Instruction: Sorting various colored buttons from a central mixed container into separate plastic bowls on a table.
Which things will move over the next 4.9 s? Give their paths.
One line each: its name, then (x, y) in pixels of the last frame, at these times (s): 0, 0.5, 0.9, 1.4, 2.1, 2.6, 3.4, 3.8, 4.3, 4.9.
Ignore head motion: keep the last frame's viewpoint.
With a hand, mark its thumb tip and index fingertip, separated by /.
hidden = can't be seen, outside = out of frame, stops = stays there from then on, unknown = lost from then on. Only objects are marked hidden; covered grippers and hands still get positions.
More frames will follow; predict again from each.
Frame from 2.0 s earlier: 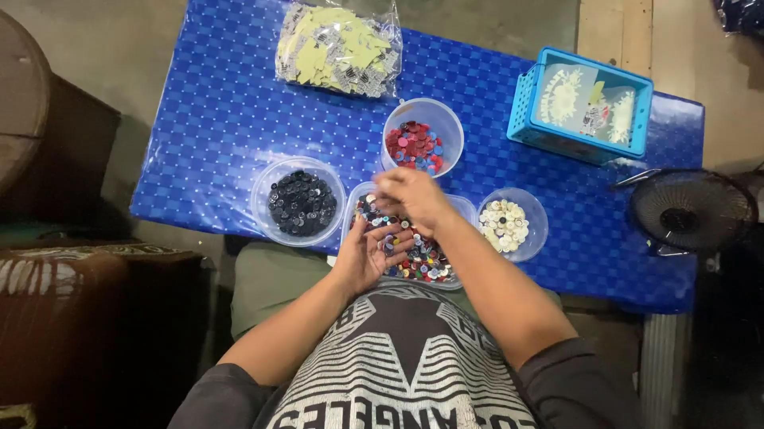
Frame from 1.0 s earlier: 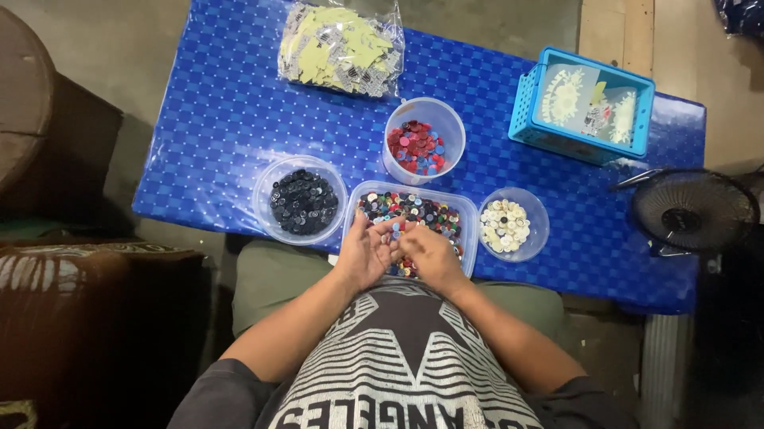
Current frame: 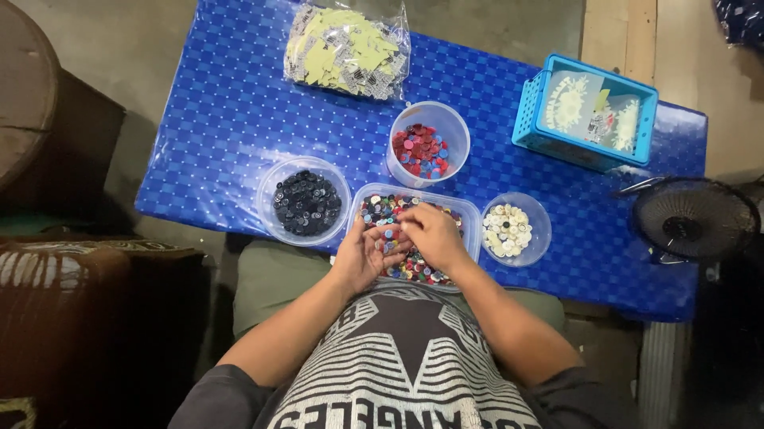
handful of mixed colored buttons: (389, 241) (397, 250) (394, 253) (395, 251) (395, 248) (395, 245) (395, 253) (394, 255) (397, 250) (400, 254)
left hand: (356, 214)/(399, 226) (368, 220)/(409, 234) (373, 221)/(405, 236) (369, 218)/(409, 233) (365, 218)/(405, 228) (359, 217)/(404, 226) (364, 218)/(410, 227) stops
right hand: (399, 226)/(394, 220) (408, 244)/(410, 242) (438, 178)/(436, 171) (405, 241)/(409, 240) (405, 252)/(411, 250) (401, 251)/(406, 249) (389, 253)/(402, 250) (412, 231)/(420, 232) (398, 232)/(400, 229) (404, 240)/(411, 239)

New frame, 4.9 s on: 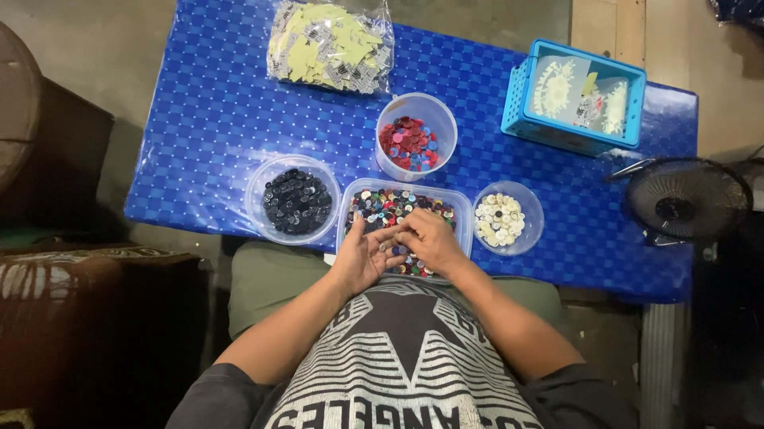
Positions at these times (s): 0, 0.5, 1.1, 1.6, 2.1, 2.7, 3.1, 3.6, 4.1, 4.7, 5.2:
left hand: (354, 215)/(404, 225) (357, 214)/(405, 226) (355, 212)/(406, 225) (354, 214)/(400, 225) (353, 212)/(397, 221) (354, 214)/(401, 224) (344, 215)/(394, 231) (344, 214)/(390, 227) (362, 214)/(408, 233) (401, 230)/(403, 234) (390, 223)/(386, 222)
right hand: (394, 235)/(401, 233) (393, 232)/(398, 233) (424, 178)/(423, 171) (404, 228)/(408, 233) (404, 244)/(409, 249) (386, 238)/(388, 239) (387, 230)/(391, 230) (379, 250)/(377, 234) (393, 247)/(400, 245) (426, 196)/(427, 194) (428, 235)/(431, 216)

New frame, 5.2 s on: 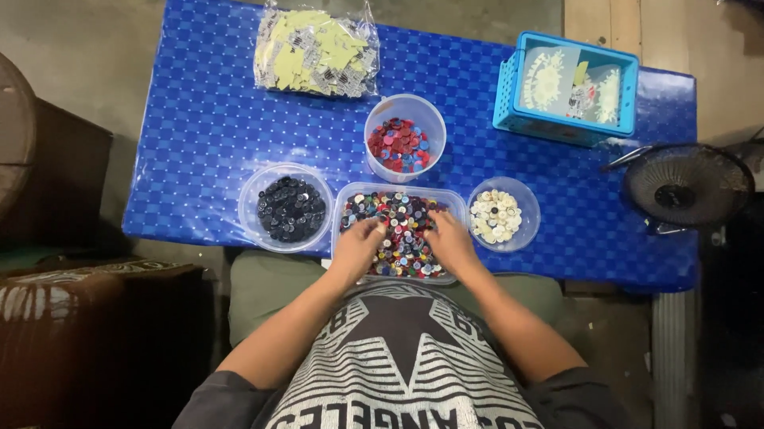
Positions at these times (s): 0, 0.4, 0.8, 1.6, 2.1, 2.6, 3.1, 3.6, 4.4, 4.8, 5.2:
small red button: hidden hidden hidden hidden hidden hidden hidden hidden (385, 234) (387, 236) (415, 229)
left hand: (383, 225)/(381, 224) (389, 234)/(378, 222) (389, 221)/(394, 221) (383, 212)/(396, 217) (353, 211)/(399, 214) (357, 212)/(405, 219) (357, 213)/(403, 220) stops
right hand: (425, 235)/(427, 216) (412, 252)/(413, 228) (419, 247)/(418, 229) (415, 239)/(411, 229) (401, 250)/(401, 244) (387, 248)/(398, 244) (410, 215)/(407, 217) (395, 225)/(392, 216) (385, 244)/(393, 240) (388, 243)/(395, 244) (416, 229)/(422, 227)

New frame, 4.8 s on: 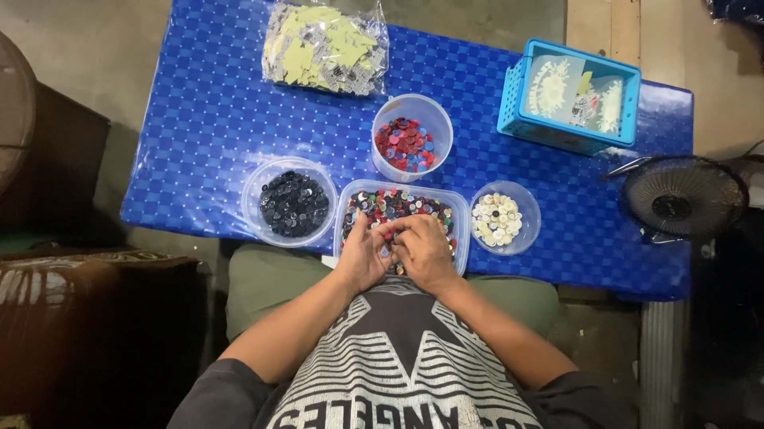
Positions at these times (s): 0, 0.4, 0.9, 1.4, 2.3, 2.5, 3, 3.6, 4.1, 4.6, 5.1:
small red button: (389, 235) (419, 228) (423, 227) hidden hidden hidden hidden hidden hidden hidden hidden
right hand: (391, 241)/(398, 242) (419, 228)/(425, 227) (426, 228)/(431, 224) (441, 176)/(438, 172) (432, 160)/(428, 159) (432, 159)/(430, 163) (392, 170)/(380, 172) (404, 231)/(400, 223) (408, 237)/(411, 236) (437, 227)/(433, 231) (395, 213)/(401, 168)

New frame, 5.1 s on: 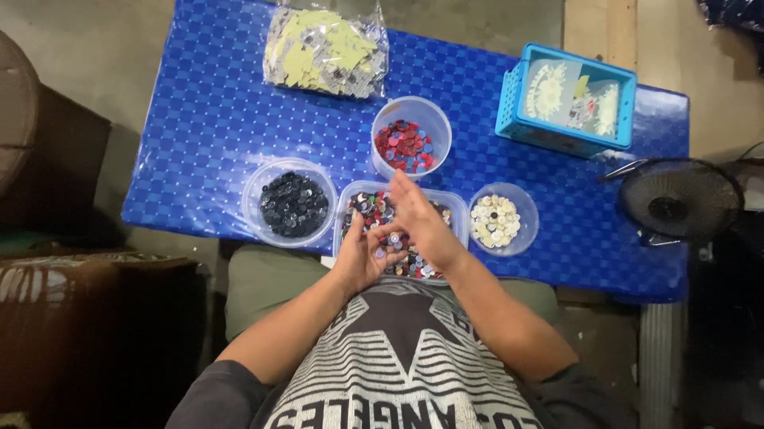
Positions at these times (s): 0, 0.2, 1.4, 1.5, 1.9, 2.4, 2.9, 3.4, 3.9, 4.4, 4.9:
right hand: (393, 212)/(399, 168) (390, 233)/(387, 226) (392, 241)/(393, 240) (388, 243)/(391, 239) (385, 241)/(385, 235) (394, 233)/(394, 236) (392, 258)/(395, 250) (427, 179)/(436, 176) (387, 234)/(392, 230) (403, 219)/(407, 217) (459, 137)/(462, 135)

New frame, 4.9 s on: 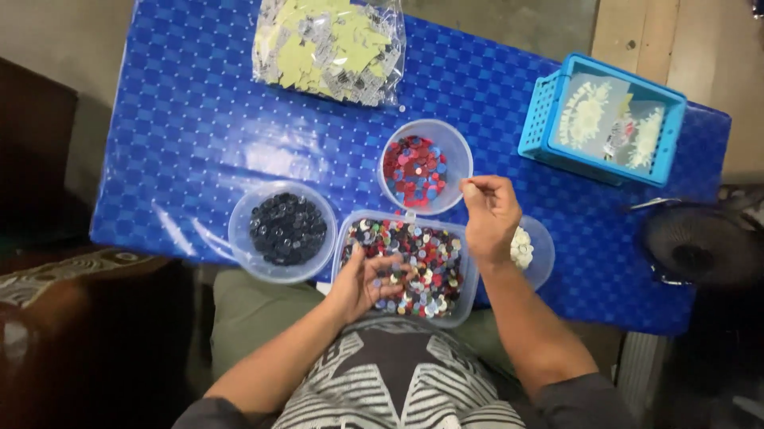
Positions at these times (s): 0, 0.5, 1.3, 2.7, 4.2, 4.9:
clear round tub of red and blue buttons: (425, 167) (416, 161) (426, 179) (421, 161) (444, 194) (444, 194)
handful of mixed colored buttons: (384, 279) (379, 271) (377, 275) (380, 278) (400, 270) (395, 275)
left hand: (355, 245)/(401, 258) (352, 236)/(399, 250) (346, 243)/(394, 255) (349, 245)/(397, 259) (358, 237)/(412, 245) (355, 242)/(407, 251)
right hand: (467, 185)/(471, 183) (427, 173)/(426, 179) (435, 182)/(433, 192) (428, 171)/(430, 175) (428, 269)/(421, 262) (427, 264)/(429, 263)

